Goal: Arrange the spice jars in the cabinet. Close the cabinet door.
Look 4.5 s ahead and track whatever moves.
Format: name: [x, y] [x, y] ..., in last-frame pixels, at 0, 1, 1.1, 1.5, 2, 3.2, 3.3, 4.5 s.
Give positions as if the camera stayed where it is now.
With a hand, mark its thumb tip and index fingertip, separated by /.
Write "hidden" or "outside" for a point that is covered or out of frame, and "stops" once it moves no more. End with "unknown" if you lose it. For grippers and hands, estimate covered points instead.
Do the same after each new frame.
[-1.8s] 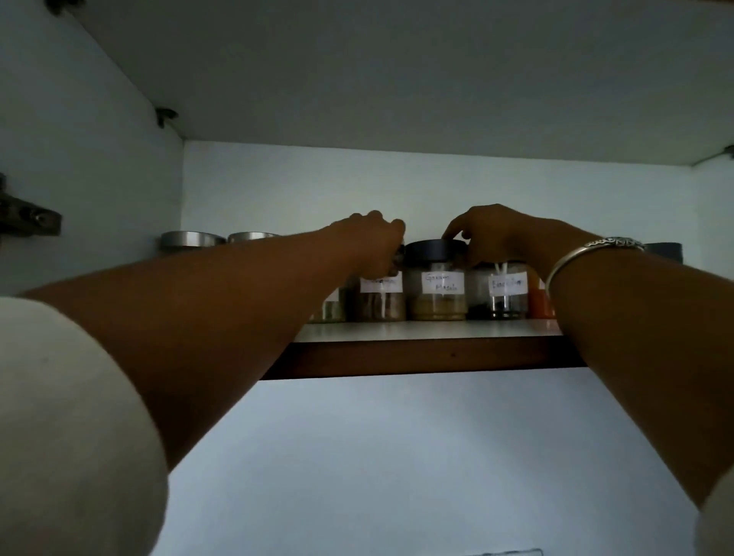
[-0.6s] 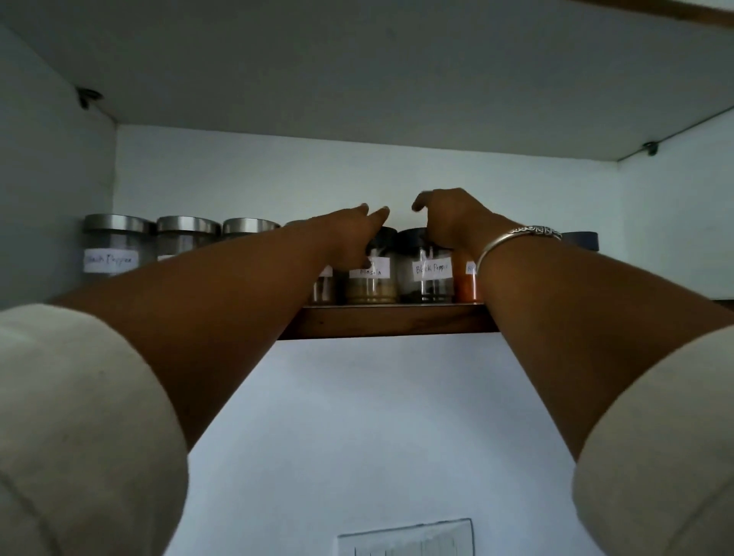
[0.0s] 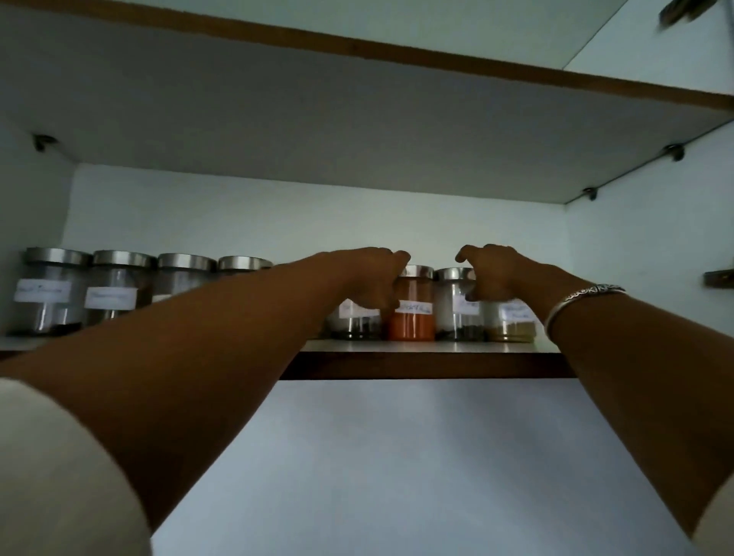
left hand: [400, 299]/[402, 261] [446, 287]/[454, 244] [455, 294]/[469, 256] [456, 297]/[470, 261] [457, 309]/[462, 276] unknown
right hand: [463, 297]/[458, 254] [501, 288]/[481, 243] [516, 299]/[493, 264] [521, 301]/[490, 258] [535, 337]/[537, 327] unknown

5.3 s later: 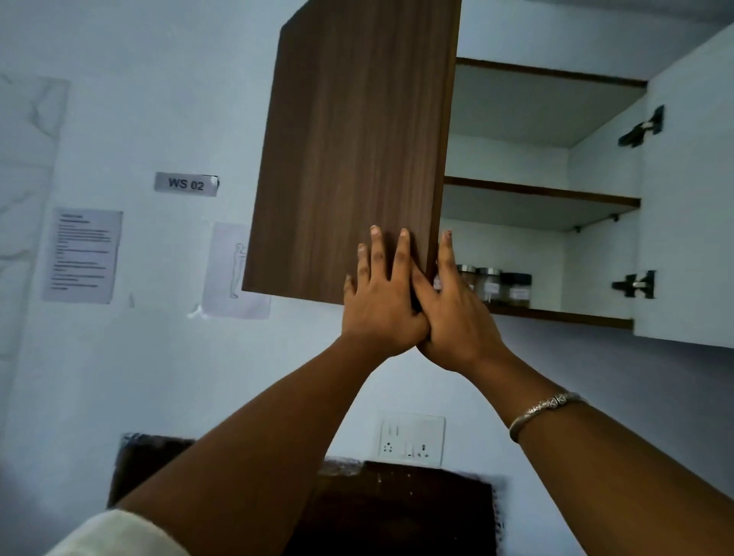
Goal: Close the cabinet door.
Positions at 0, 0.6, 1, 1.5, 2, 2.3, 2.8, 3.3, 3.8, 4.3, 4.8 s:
brown wooden cabinet door: [353, 149] [351, 176] [337, 186] stops
brown wooden cabinet door: [690, 195] [690, 195] [690, 195] [690, 195] [690, 195] [690, 195] [690, 195] [718, 169] [695, 181] [610, 191] [566, 200]
left hand: [435, 296]/[404, 228] [466, 304]/[448, 263] [458, 302]/[442, 269] [457, 314]/[441, 275] [472, 353]/[473, 302] [535, 366]/[539, 303] outside outside outside [689, 332]/[690, 282] [504, 316]/[493, 281]
right hand: [395, 321]/[413, 243] [445, 316]/[456, 278] [440, 311]/[443, 284] [438, 323]/[444, 288] [467, 350]/[465, 303] [540, 362]/[539, 308] outside outside outside [658, 330]/[677, 290] [496, 313]/[504, 284]

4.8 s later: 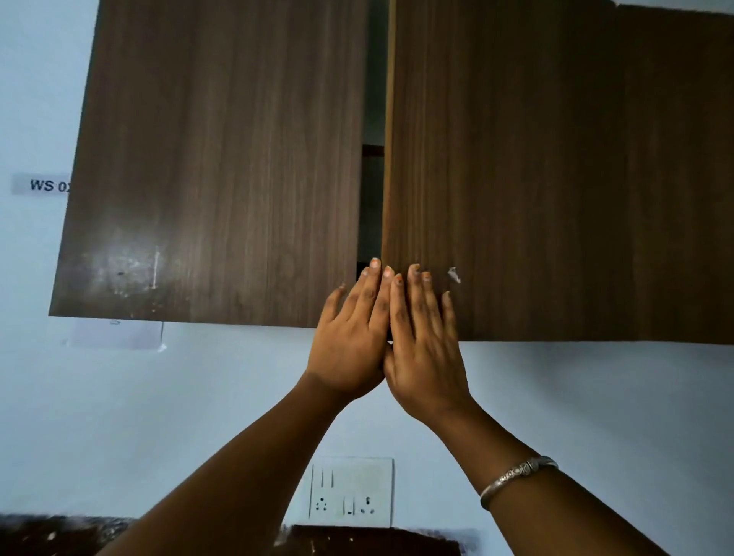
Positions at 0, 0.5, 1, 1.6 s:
brown wooden cabinet door: [505, 166] [471, 204] [463, 212] [485, 164]
left hand: [403, 329]/[387, 278] [370, 320]/[361, 288] [368, 319]/[360, 289] [366, 384]/[362, 310]
right hand: [385, 325]/[399, 280] [361, 324]/[373, 289] [358, 330]/[372, 291] [346, 373]/[358, 322]

